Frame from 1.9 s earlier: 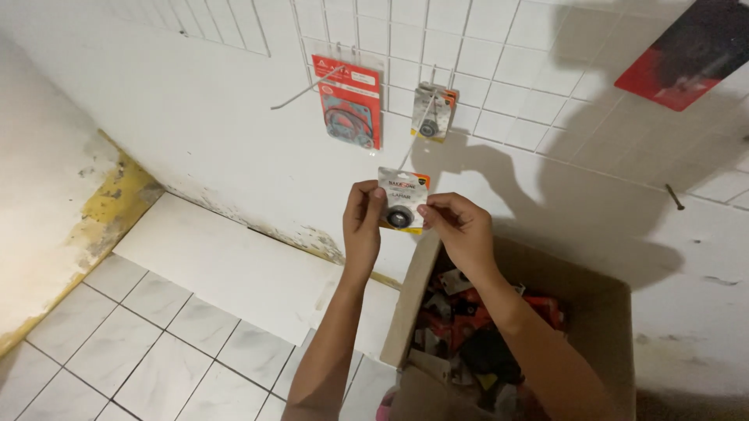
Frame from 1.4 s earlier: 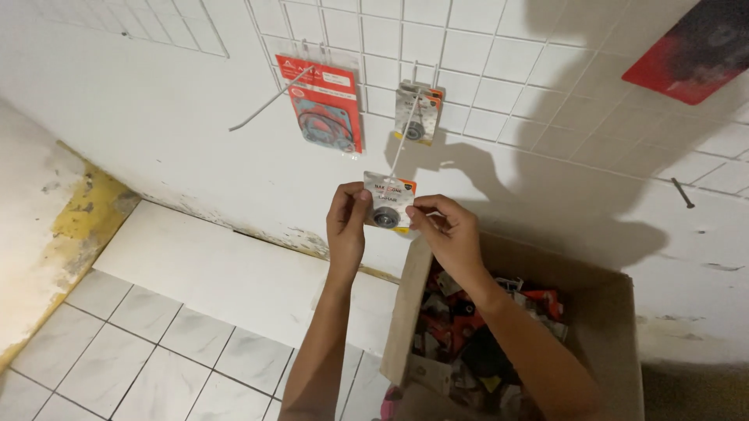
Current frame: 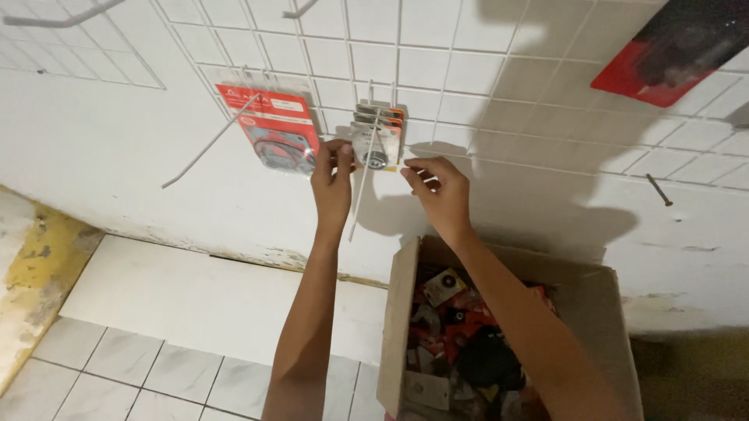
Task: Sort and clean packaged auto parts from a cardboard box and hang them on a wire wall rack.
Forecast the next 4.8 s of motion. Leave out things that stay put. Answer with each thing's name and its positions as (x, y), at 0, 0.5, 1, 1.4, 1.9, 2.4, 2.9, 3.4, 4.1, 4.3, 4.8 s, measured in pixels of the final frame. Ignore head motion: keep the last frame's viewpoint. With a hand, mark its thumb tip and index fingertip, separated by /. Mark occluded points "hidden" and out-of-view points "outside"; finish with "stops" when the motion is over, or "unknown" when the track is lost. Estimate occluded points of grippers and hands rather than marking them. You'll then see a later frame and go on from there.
dark grey cleaning cloth: (488, 360) (488, 360) (510, 324) (544, 322) (545, 319) (549, 276) (531, 270) (521, 277) (572, 274) (576, 272) (579, 265)
black and orange oil seal kit card: hidden hidden (463, 362) (480, 349) (478, 312) (515, 295) (531, 261) (544, 272) (569, 266) (557, 272) (541, 274)
left hand: (346, 149)/(347, 146) (444, 265)/(444, 265) (464, 326)/(460, 322) (456, 335)/(462, 319) (466, 320)/(455, 305) (508, 321)/(504, 285) (519, 284)/(505, 260) (517, 292)/(514, 267) (552, 274)/(547, 248) (537, 282)/(539, 256) (515, 296)/(521, 262)
right hand: (406, 173)/(408, 165) (465, 349)/(466, 309) (508, 336)/(524, 312) (544, 305)/(556, 308) (550, 304)/(559, 297) (550, 288)/(548, 263) (534, 284)/(532, 265) (526, 290)/(512, 277) (570, 279)/(563, 263) (571, 276)/(569, 262) (577, 278)/(575, 256)

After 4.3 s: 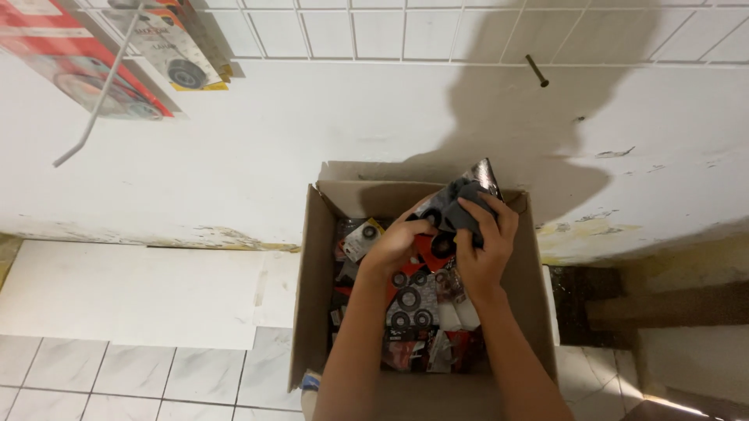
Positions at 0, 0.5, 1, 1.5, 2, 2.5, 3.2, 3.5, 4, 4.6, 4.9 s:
dark grey cleaning cloth: (467, 208) (475, 199) (414, 221) (420, 215) (429, 218) (391, 247) (410, 229) (427, 219) (409, 232) (417, 232) (452, 205)
black and orange oil seal kit card: (454, 213) (444, 218) (444, 202) (414, 198) (423, 194) (410, 196) (387, 186) (398, 190) (409, 195) (449, 212) (450, 220)
left hand: (436, 228)/(440, 197) (423, 249)/(427, 209) (418, 246)/(420, 202) (388, 203)/(395, 192) (390, 207)/(411, 210) (378, 192)/(422, 189) (357, 192)/(370, 176) (360, 191)/(386, 180) (371, 204)/(398, 196) (406, 213)/(432, 220) (422, 218)/(436, 207)
right hand: (467, 215)/(460, 197) (478, 216)/(469, 189) (429, 232)/(441, 207) (431, 237)/(418, 216) (438, 237)/(442, 209) (407, 271)/(397, 240) (420, 252)/(408, 230) (432, 240)/(415, 222) (412, 260)/(397, 238) (438, 262)/(406, 243) (460, 228)/(450, 210)

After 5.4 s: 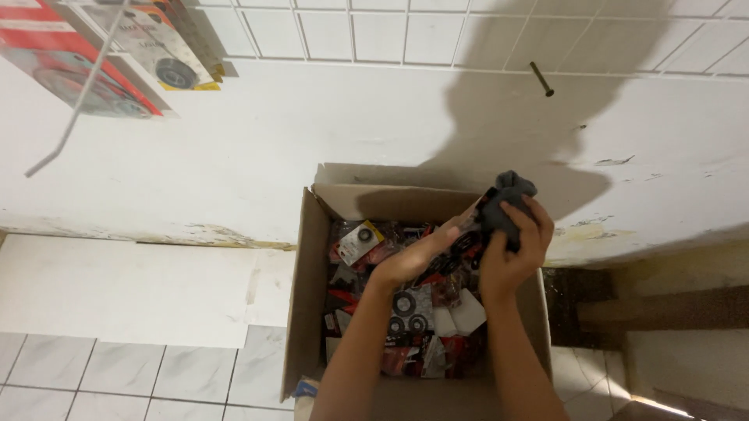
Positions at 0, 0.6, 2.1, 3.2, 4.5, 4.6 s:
dark grey cleaning cloth: (506, 207) (483, 211) (422, 238) (459, 213) (471, 212) (424, 226)
black and orange oil seal kit card: (463, 235) (455, 241) (449, 209) (445, 233) (457, 206) (440, 192)
left hand: (455, 221)/(464, 203) (439, 231)/(446, 216) (415, 195)/(427, 213) (418, 209)/(426, 211) (432, 218)/(442, 218) (413, 197)/(422, 193)
right hand: (503, 222)/(498, 207) (486, 224)/(477, 213) (433, 253)/(414, 246) (467, 237)/(448, 223) (460, 226)/(484, 199) (423, 245)/(430, 217)

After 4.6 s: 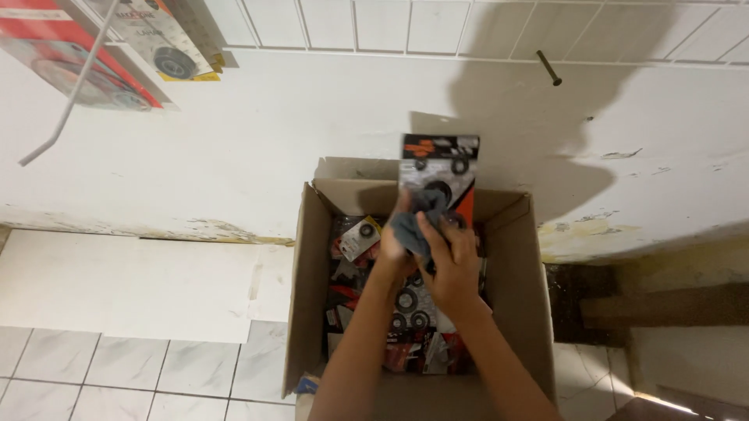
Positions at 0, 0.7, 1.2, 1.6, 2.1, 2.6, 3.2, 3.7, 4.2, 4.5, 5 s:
dark grey cleaning cloth: (421, 225) (511, 202) (416, 240) (407, 241) (373, 272) (386, 245) (476, 204) (469, 207) (437, 220) (427, 230) (403, 250)
black and orange oil seal kit card: (438, 191) (430, 185) (415, 200) (416, 201) (389, 200) (414, 204) (438, 230) (441, 235) (448, 224) (446, 215) (437, 221)
left hand: (411, 196)/(419, 192) (405, 186)/(413, 180) (386, 198)/(416, 171) (373, 203)/(416, 179) (339, 199)/(388, 161) (371, 198)/(430, 178) (403, 214)/(425, 202) (423, 211)/(447, 206) (408, 215)/(432, 199) (415, 191)/(446, 186) (410, 198)/(438, 218)
right hand: (421, 244)/(427, 215) (522, 195)/(535, 183) (398, 271)/(414, 228) (399, 270)/(396, 237) (392, 294)/(374, 279) (402, 271)/(381, 247) (448, 226)/(463, 198) (448, 227)/(470, 198) (427, 244)/(440, 213) (419, 261)/(423, 234) (407, 282)/(393, 254)

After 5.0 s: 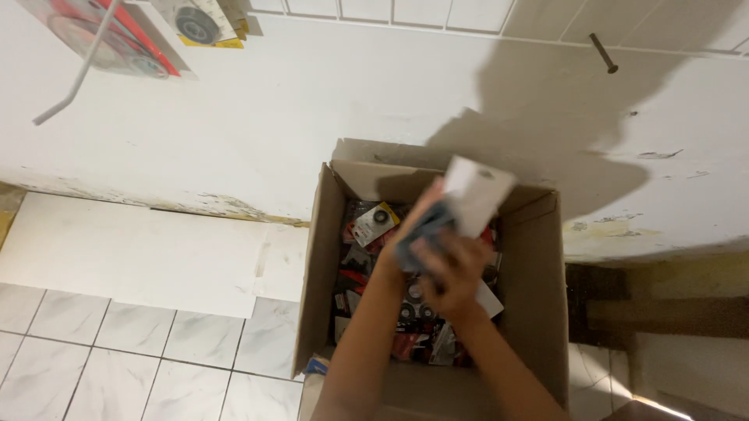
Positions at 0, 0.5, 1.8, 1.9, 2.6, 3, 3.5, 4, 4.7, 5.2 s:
dark grey cleaning cloth: (426, 237) (424, 245) (472, 188) (446, 200) (467, 190) (431, 203) (470, 178) (453, 185) (459, 199) (482, 196)
black and orange oil seal kit card: (465, 210) (485, 183) (441, 210) (446, 204) (445, 217) (453, 204) (453, 236) (444, 245) (442, 237) (453, 249)
left hand: (438, 183)/(466, 207) (441, 150)/(478, 155) (423, 162)/(420, 162) (410, 163)/(415, 163) (422, 169)/(455, 169) (420, 153)/(454, 172) (432, 187)/(441, 180) (425, 176)/(446, 187) (393, 191)/(429, 201) (417, 195)/(433, 211)
right hand: (427, 271)/(415, 241) (422, 273)/(406, 253) (466, 213)/(473, 174) (443, 228)/(457, 187) (461, 217)/(468, 178) (431, 246)/(432, 207) (458, 216)/(457, 174) (453, 227)/(448, 179) (457, 233)/(454, 185) (474, 228)/(479, 182)

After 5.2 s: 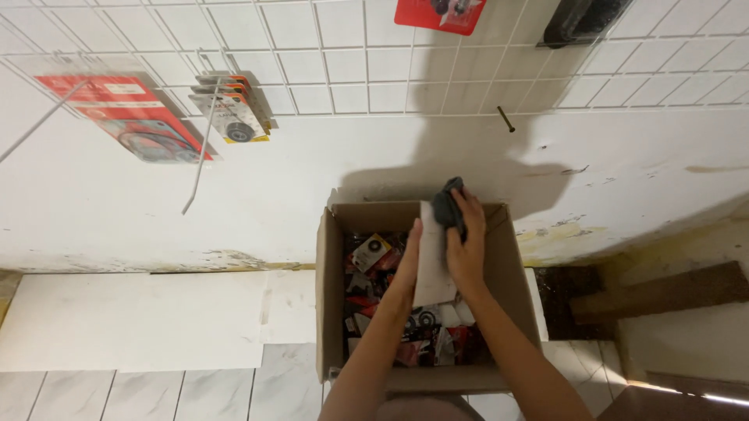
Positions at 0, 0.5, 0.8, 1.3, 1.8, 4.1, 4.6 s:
dark grey cleaning cloth: (449, 207) (415, 232) (444, 210) (405, 244) (400, 276) (419, 253) (438, 222)
black and orange oil seal kit card: (437, 255) (422, 243) (433, 255) (418, 239) (412, 242) (423, 247) (428, 261)
left hand: (401, 215)/(416, 229) (374, 221)/(402, 224) (407, 219)/(414, 225) (385, 210)/(405, 222) (384, 220)/(417, 221) (387, 243)/(423, 240) (402, 249)/(423, 252)
right hand: (449, 232)/(445, 197) (427, 251)/(422, 218) (445, 233)/(440, 198) (417, 261)/(403, 227) (414, 290)/(398, 258) (434, 267)/(418, 235) (450, 245)/(432, 215)

